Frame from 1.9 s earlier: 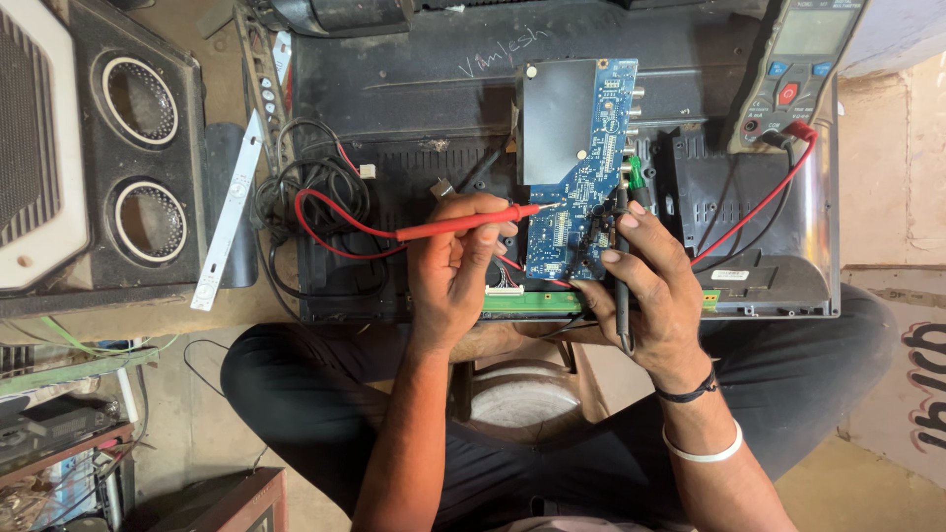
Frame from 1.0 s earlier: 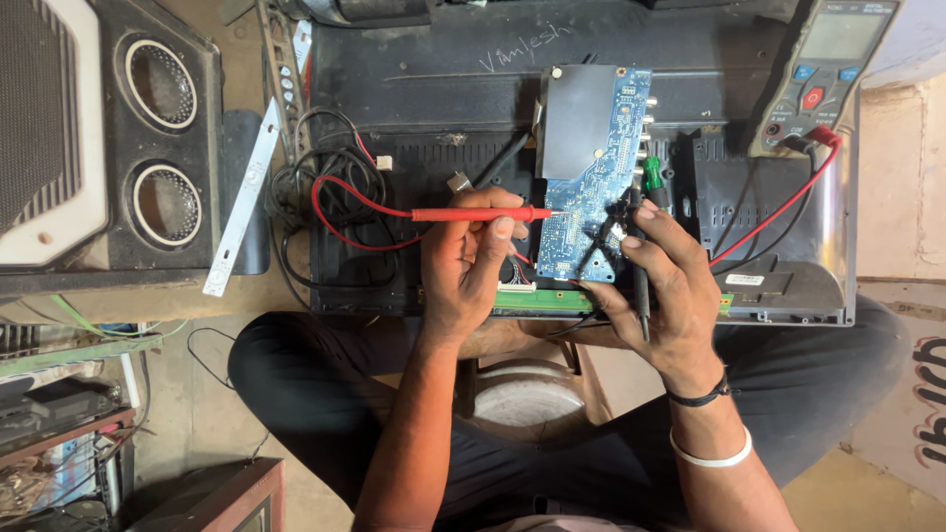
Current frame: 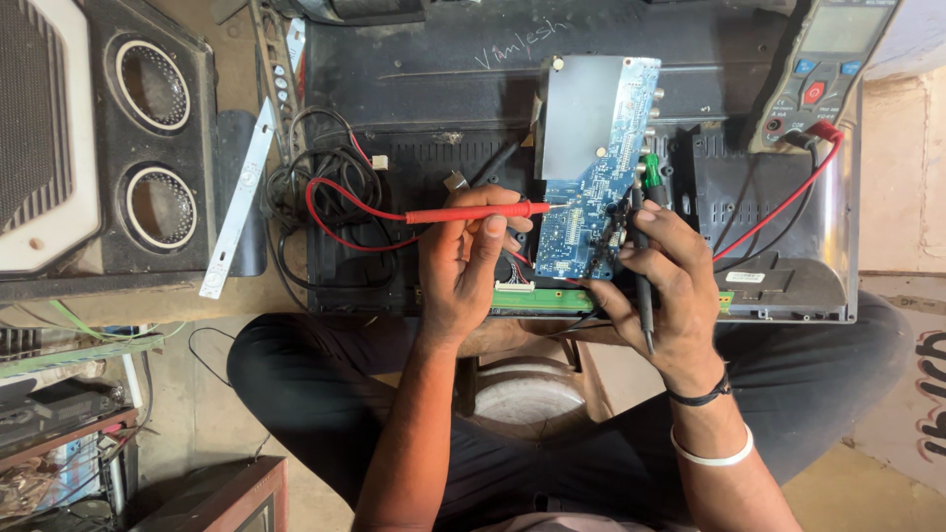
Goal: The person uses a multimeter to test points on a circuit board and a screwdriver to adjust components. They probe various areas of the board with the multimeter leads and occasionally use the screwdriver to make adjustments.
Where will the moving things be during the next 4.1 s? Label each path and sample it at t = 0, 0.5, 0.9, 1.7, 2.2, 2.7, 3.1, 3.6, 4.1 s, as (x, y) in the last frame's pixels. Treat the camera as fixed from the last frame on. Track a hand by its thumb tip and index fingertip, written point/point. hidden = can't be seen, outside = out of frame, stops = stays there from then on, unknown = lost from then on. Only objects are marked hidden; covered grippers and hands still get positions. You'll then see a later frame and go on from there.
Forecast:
blue circuit board: (594, 168) (599, 167) (597, 167) (595, 166) (593, 168) (592, 164) (596, 164) (594, 167) (611, 155)
black multimeter probe: (641, 263) (646, 265) (647, 264) (651, 259) (647, 261) (655, 262) (656, 262) (652, 259) (661, 251)
right hand: (583, 278)/(632, 252) (585, 276)/(634, 254) (583, 281)/(635, 254) (588, 280)/(639, 249) (583, 280)/(637, 244) (586, 278)/(645, 243) (586, 278)/(644, 243) (586, 276)/(644, 233) (592, 271)/(653, 235)

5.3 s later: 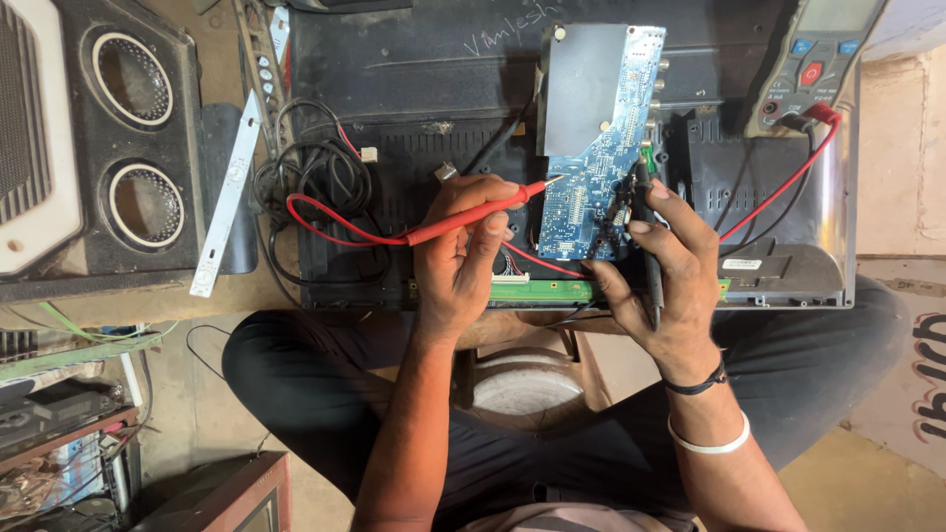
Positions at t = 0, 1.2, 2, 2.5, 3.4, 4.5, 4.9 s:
blue circuit board: (597, 143) (599, 143) (600, 140) (599, 141) (577, 155) stops
red multimeter probe: (476, 213) (490, 221) (470, 208) (469, 209) (468, 209) (499, 218) (492, 212)
black multimeter probe: (649, 242) (643, 248) (650, 245) (649, 247) (632, 252) (628, 248) (623, 253)
left hand: (502, 216)/(509, 188) (517, 218)/(522, 195) (498, 215)/(505, 198) (498, 216)/(505, 203) (498, 217)/(497, 189) (525, 214)/(528, 194) (523, 208)/(525, 188)
right hand: (587, 259)/(642, 225) (585, 260)/(633, 235) (588, 260)/(644, 235) (590, 261)/(644, 236) (578, 273)/(621, 240) (573, 273)/(616, 232) (573, 276)/(613, 235)

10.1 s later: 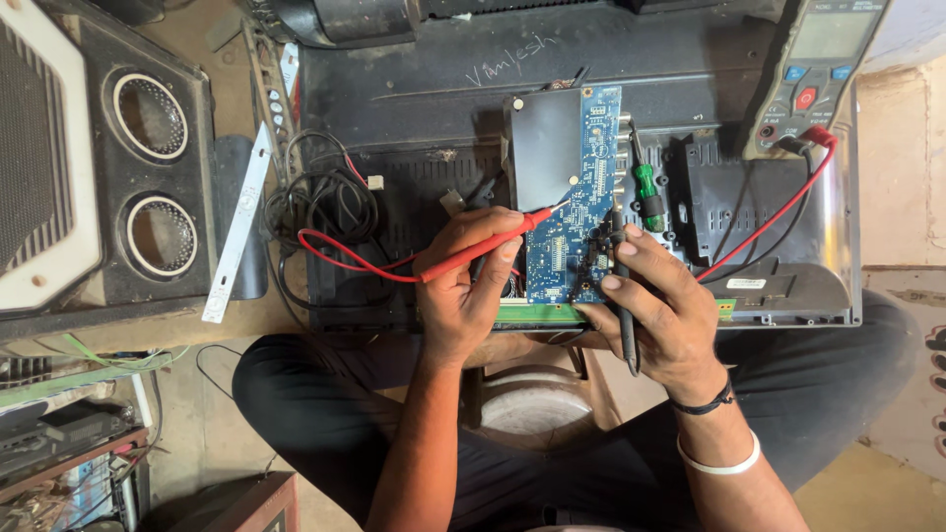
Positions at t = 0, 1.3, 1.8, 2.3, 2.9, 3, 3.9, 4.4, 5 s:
blue circuit board: (566, 194) (572, 196) (566, 197) (567, 197) (564, 199) (565, 199) (571, 199) (612, 213) (634, 204)
red multimeter probe: (486, 245) (483, 249) (483, 248) (484, 248) (484, 244) (486, 244) (462, 241) (443, 241) (444, 240)
black multimeter probe: (622, 290) (631, 290) (622, 291) (623, 293) (622, 291) (622, 291) (652, 281) (708, 251) hidden
left hand: (514, 241)/(514, 220) (511, 246)/(513, 225) (515, 245)/(514, 223) (515, 243)/(514, 225) (513, 243)/(512, 224) (516, 242)/(515, 224) (491, 243)/(493, 217) (465, 248)/(468, 221) (469, 244)/(470, 221)
right hand: (578, 305)/(610, 279) (577, 305)/(622, 276) (577, 304)/(611, 280) (577, 305)/(610, 281) (576, 307)/(610, 280) (574, 307)/(610, 280) (584, 307)/(642, 258) (672, 328)/(694, 240) (718, 308)/(701, 273)

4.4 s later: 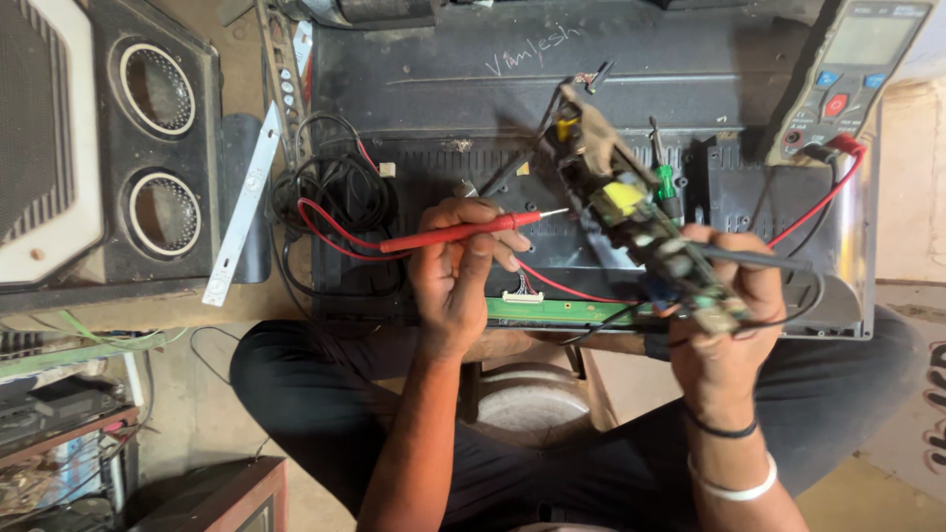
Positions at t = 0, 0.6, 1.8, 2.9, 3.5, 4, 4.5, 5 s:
blue circuit board: (639, 211) (660, 203) (580, 214) (586, 220) (592, 226) (603, 234) (594, 233) (591, 230)
red multimeter probe: (461, 232) (461, 230) (491, 236) (504, 235) (509, 234) (511, 241) (509, 241) (523, 244)
black multimeter probe: (739, 257) hidden (634, 291) (630, 295) (659, 257) (683, 262) (684, 257) (671, 256)
left hand: (484, 241)/(488, 213) (488, 237)/(489, 212) (520, 237)/(520, 217) (530, 237)/(530, 214) (533, 240)/(533, 214) (535, 241)/(537, 220) (535, 240)/(537, 216) (545, 244)/(549, 221)
right hand: (697, 335)/(722, 244) (744, 316)/(725, 278) (590, 335)/(632, 280) (603, 333)/(625, 286) (628, 289)/(658, 251) (694, 346)/(679, 231) (733, 318)/(684, 224) (696, 325)/(676, 239)

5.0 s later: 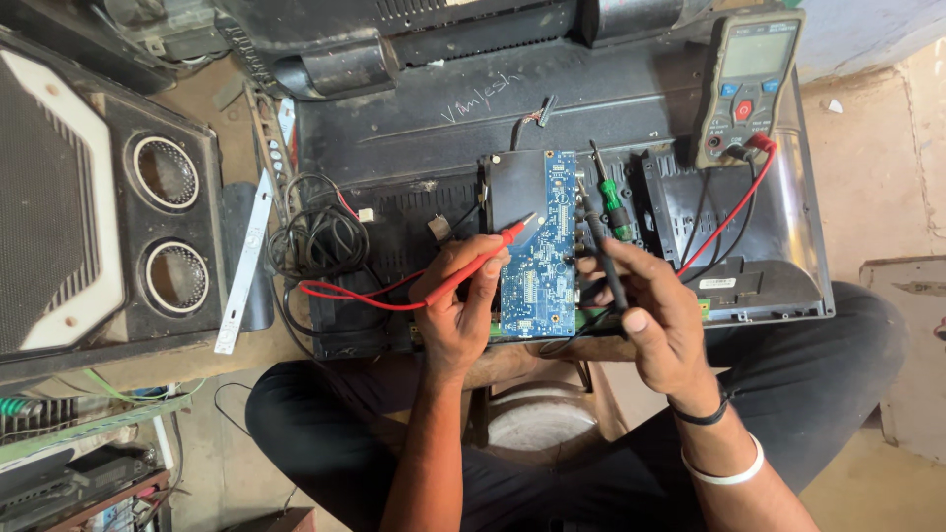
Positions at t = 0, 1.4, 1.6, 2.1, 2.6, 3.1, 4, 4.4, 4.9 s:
red multimeter probe: (476, 263) (469, 264) (465, 263) (465, 266) (458, 265) (464, 265) (468, 265) (470, 265) (437, 257)
left hand: (496, 260)/(495, 241) (490, 263)/(490, 243) (484, 265)/(487, 247) (487, 264)/(488, 251) (479, 262)/(484, 252) (484, 262)/(486, 251) (487, 264)/(486, 251) (489, 261)/(491, 248) (457, 257)/(465, 246)
right hand: (630, 313)/(612, 243) (617, 315)/(599, 235) (610, 316)/(595, 237) (613, 317)/(598, 236) (622, 318)/(600, 237) (618, 320)/(598, 236) (544, 341)/(597, 241) (541, 349)/(596, 245) (537, 346)/(595, 240)

